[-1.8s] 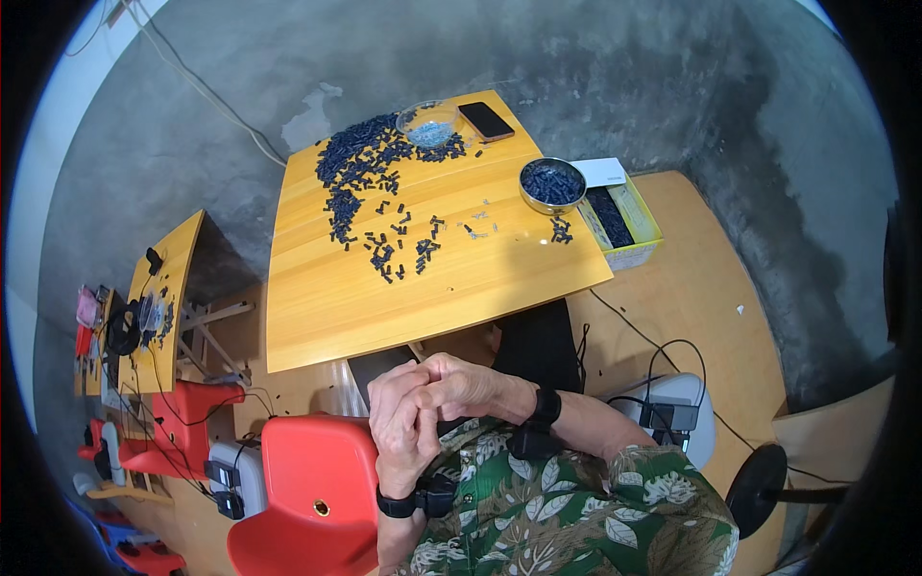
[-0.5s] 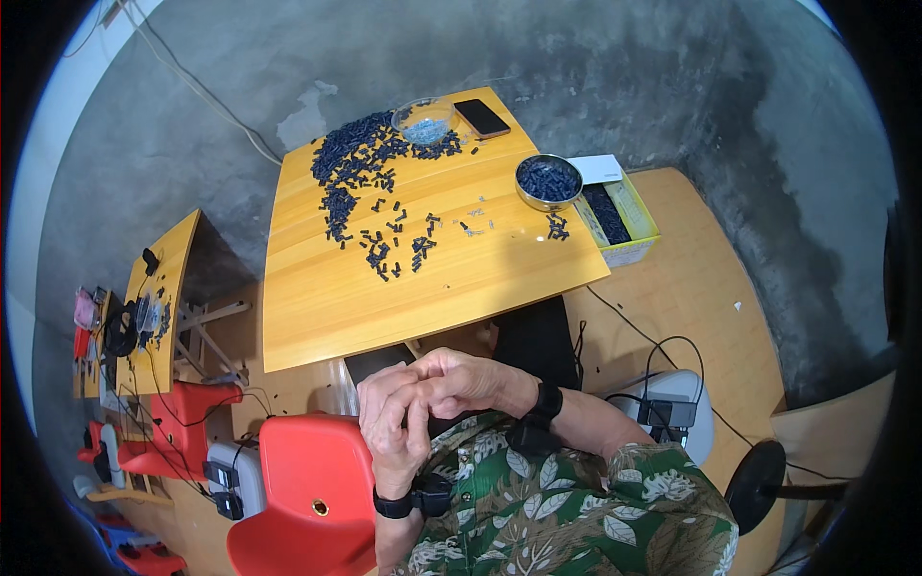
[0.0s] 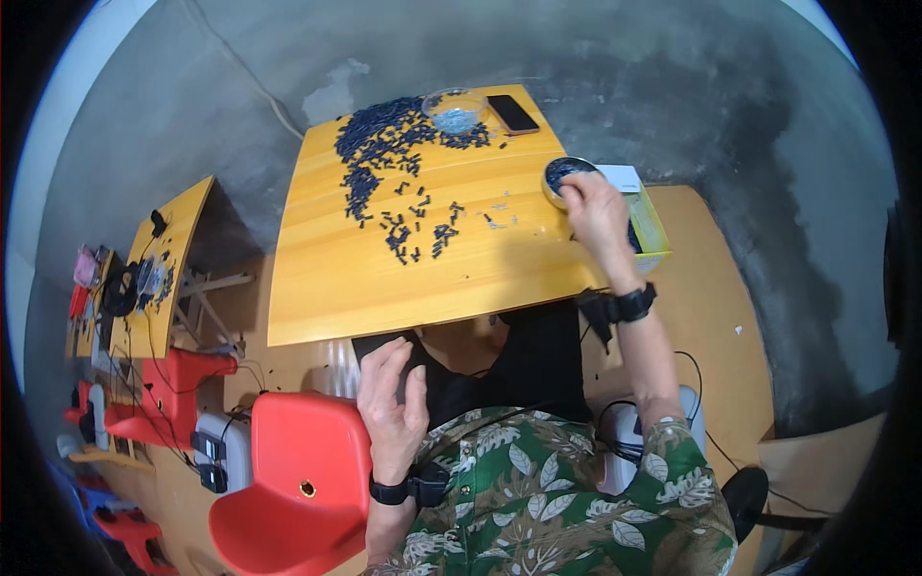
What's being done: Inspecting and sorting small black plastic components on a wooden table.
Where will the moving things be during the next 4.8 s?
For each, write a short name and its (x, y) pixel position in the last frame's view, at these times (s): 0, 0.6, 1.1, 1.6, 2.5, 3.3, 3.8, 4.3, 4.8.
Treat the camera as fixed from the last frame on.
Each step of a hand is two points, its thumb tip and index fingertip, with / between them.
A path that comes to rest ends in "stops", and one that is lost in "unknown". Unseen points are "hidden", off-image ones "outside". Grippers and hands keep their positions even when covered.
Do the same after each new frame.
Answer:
right hand: (565, 189)/(566, 183) (438, 223)/(437, 225) (411, 209)/(405, 210) (411, 219)/(409, 218) (439, 367)/(429, 355) (435, 358)/(426, 351) (430, 353)/(422, 354) (425, 349)/(426, 355) (484, 207)/(485, 208)

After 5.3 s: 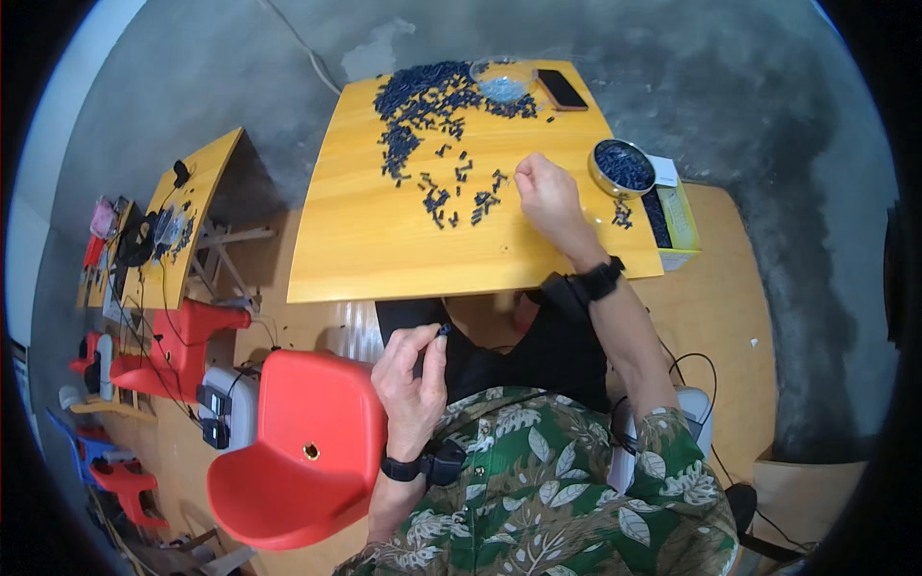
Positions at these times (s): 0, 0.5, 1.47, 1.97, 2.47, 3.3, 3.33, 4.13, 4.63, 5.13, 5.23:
small black plastic insert: (454, 219) (454, 219) (454, 219) (454, 219) (452, 223) (462, 232) (463, 231) (472, 322) (467, 334) stops
tiny translucent blue part: hidden (464, 327) (460, 341) (442, 329) (442, 329) (441, 330) (442, 330) (450, 332) hidden hidden hidden
right hand: (516, 181)/(519, 179) (474, 323)/(464, 318) (465, 338)/(467, 338) (476, 216)/(474, 217) (464, 221)/(460, 219) (473, 226)/(474, 223) (471, 228)/(471, 225) (481, 319)/(473, 314) (485, 324)/(473, 322) stops

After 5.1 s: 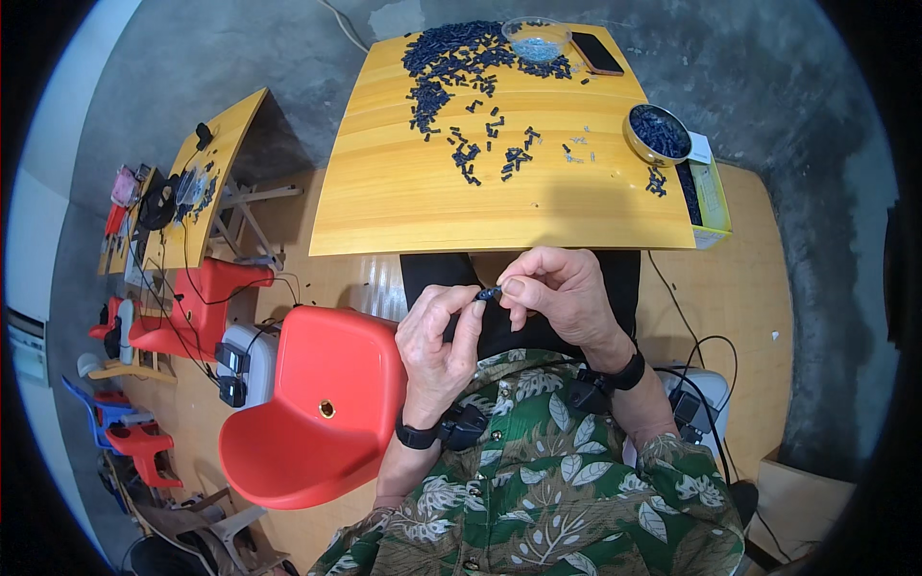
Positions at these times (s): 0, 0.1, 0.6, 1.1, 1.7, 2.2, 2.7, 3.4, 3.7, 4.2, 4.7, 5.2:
left hand: (476, 301)/(474, 292) (477, 301)/(475, 291) (480, 304)/(478, 295) (479, 302)/(477, 293) (475, 300)/(471, 294) (475, 299)/(472, 290) (476, 301)/(473, 291) (477, 301)/(475, 294) (479, 301)/(475, 292) (482, 299)/(478, 293) (481, 295)/(478, 283) (487, 305)/(493, 284)

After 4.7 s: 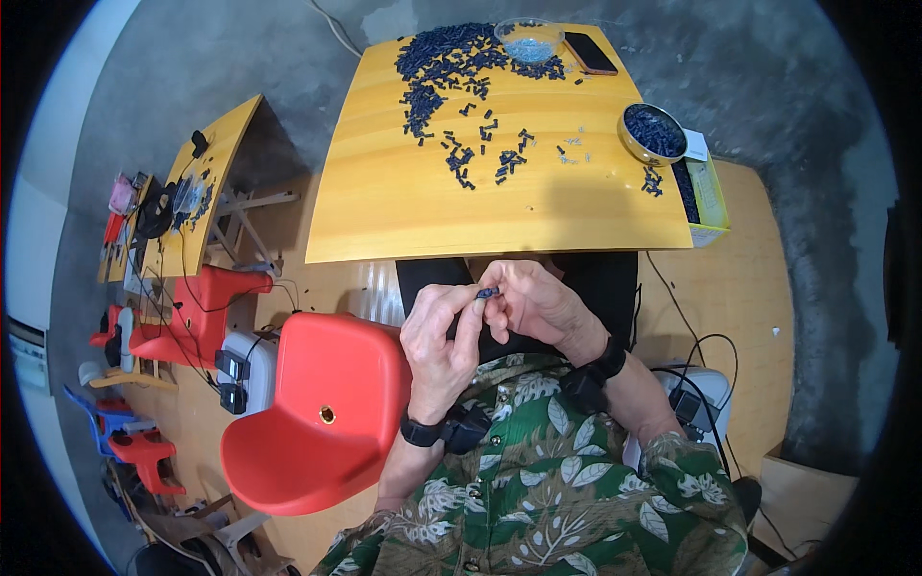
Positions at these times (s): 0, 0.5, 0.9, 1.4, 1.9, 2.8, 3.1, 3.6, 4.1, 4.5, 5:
small black plastic housing: (484, 294) hidden hidden hidden hidden hidden hidden (467, 240) (466, 240) (472, 238) (479, 236)
small black plastic insert: (494, 291) hidden hidden hidden hidden hidden hidden (477, 242) (477, 240) (477, 240) (484, 235)
left hand: (477, 300)/(473, 289) (482, 311)/(488, 289) (494, 322)/(497, 305) (498, 331)/(501, 319) (500, 330)/(501, 322) (485, 303)/(484, 289) (474, 271)/(470, 262) (468, 247)/(468, 243) (466, 242)/(466, 241) (469, 240)/(467, 234) (479, 242)/(476, 237)
right hand: (505, 274)/(486, 290) (492, 300)/(494, 305) (486, 319)/(473, 322) (491, 324)/(471, 327) (488, 324)/(470, 324) (487, 289)/(482, 305) (486, 263)/(480, 269) (486, 236)/(476, 245) (493, 231)/(480, 243) (495, 237)/(488, 240) (492, 237)/(487, 233)

